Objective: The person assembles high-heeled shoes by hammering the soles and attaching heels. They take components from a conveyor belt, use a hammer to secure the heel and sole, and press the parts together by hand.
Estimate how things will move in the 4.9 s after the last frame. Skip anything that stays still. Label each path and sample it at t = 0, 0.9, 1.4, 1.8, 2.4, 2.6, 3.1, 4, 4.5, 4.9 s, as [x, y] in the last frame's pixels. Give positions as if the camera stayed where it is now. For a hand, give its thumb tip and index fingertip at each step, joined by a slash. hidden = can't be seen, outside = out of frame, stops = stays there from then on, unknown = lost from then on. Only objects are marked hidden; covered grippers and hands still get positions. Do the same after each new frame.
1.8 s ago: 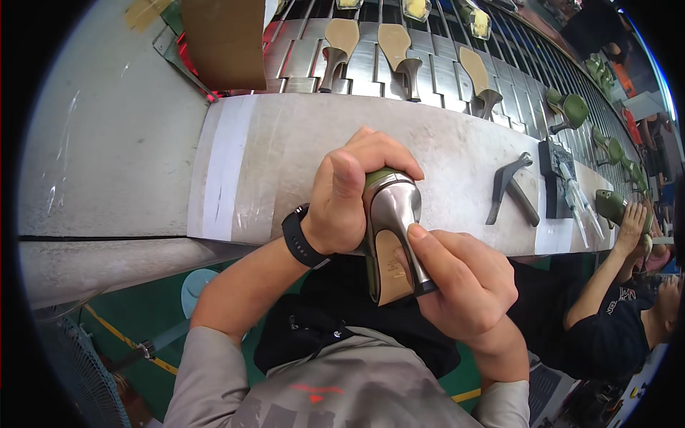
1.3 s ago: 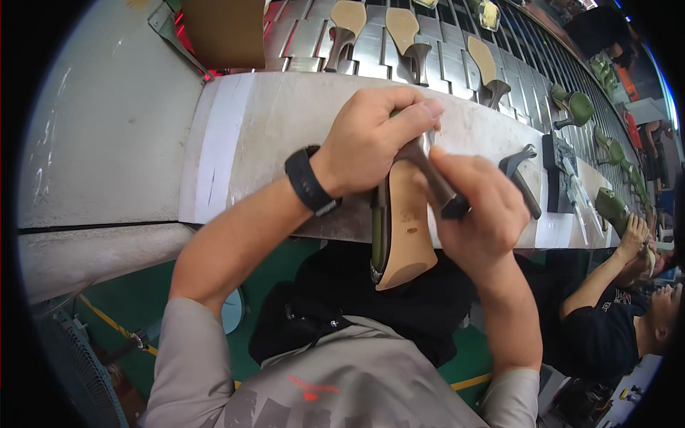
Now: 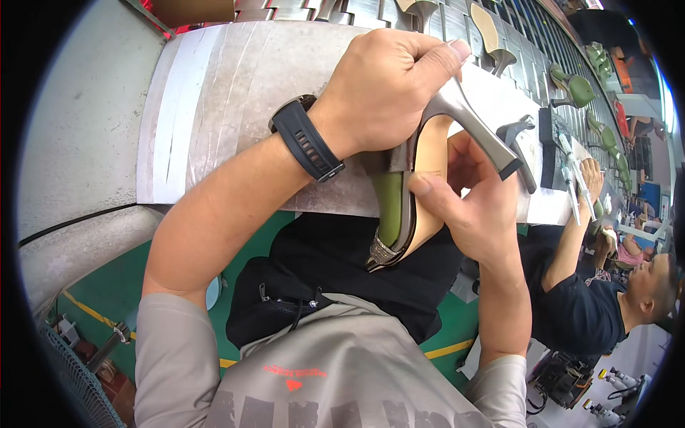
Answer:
green and silver high-heeled shoe on a last: [415, 166] [399, 176] [407, 175] [413, 156] [415, 158] [418, 153] [425, 145] [447, 157] stops
dark cobbler's hammer: [517, 144] [517, 144] [517, 144] [517, 144] [517, 144] [517, 144] [517, 144] [556, 156] [550, 173] [552, 125]
left hand: [457, 49]/[445, 77] [382, 232]/[392, 162] [384, 241]/[395, 179] [400, 220]/[404, 164] [407, 184]/[400, 157] [403, 178]/[401, 151] [427, 181]/[426, 116] [448, 185]/[490, 97] [445, 194]/[479, 90] [441, 197]/[472, 97]
right hand: [404, 175]/[430, 152] [417, 206]/[451, 131] [399, 203]/[435, 135] [417, 179]/[438, 115] [432, 179]/[445, 123] [438, 183]/[448, 122] [453, 174]/[466, 103] [550, 131]/[533, 120] [527, 165]/[518, 144] [533, 103]/[518, 99]

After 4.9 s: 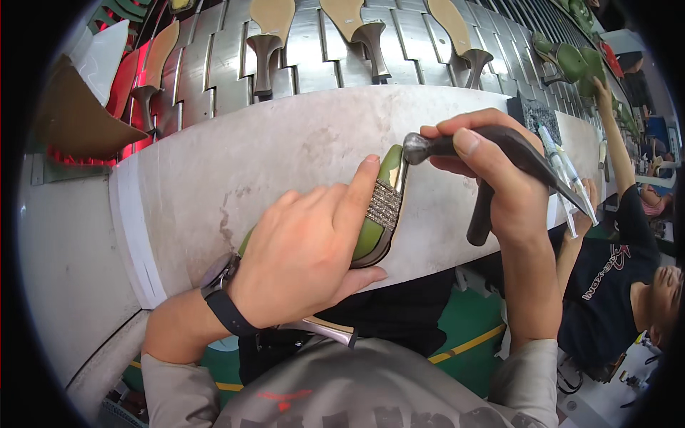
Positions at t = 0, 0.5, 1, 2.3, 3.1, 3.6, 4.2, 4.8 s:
green and silver high-heeled shoe on a last: [353, 238] [351, 242] [318, 257] [306, 257] [318, 215] [393, 332] [323, 341] [290, 262]
dark cobbler's hammer: [498, 155] [430, 328] [395, 339] [406, 325] [454, 166] [523, 420] [476, 401] [400, 390]
left hand: [365, 273]/[371, 152] [366, 267]/[373, 152] [338, 249]/[345, 194] [345, 235]/[343, 191] [343, 268]/[314, 121] [445, 328]/[537, 276] [392, 369]/[397, 384] [354, 304]/[310, 297]
right hand: [460, 132]/[442, 126] [393, 305]/[397, 278] [357, 314]/[372, 293] [361, 305]/[374, 281] [428, 137]/[421, 136] outside/[518, 416] [438, 418]/[433, 391] [364, 395]/[375, 372]

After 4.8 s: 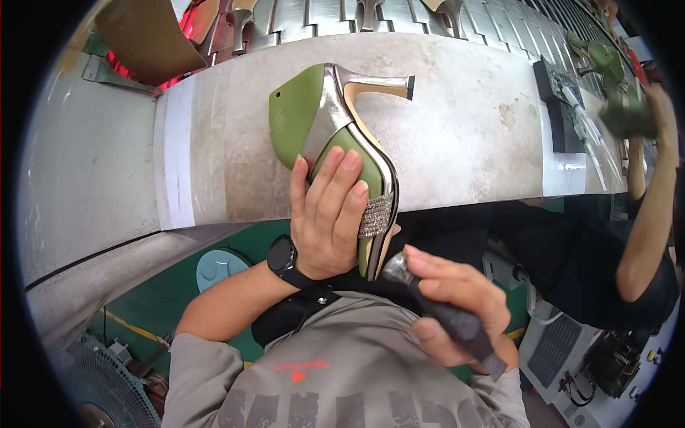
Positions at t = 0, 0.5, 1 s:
dark cobbler's hammer: [447, 314] [471, 212] [448, 283]
left hand: [398, 224]/[362, 175] [369, 208]/[362, 185] [362, 206]/[358, 184]
right hand: [403, 321]/[423, 280] [436, 230]/[442, 187] [405, 285]/[410, 246]

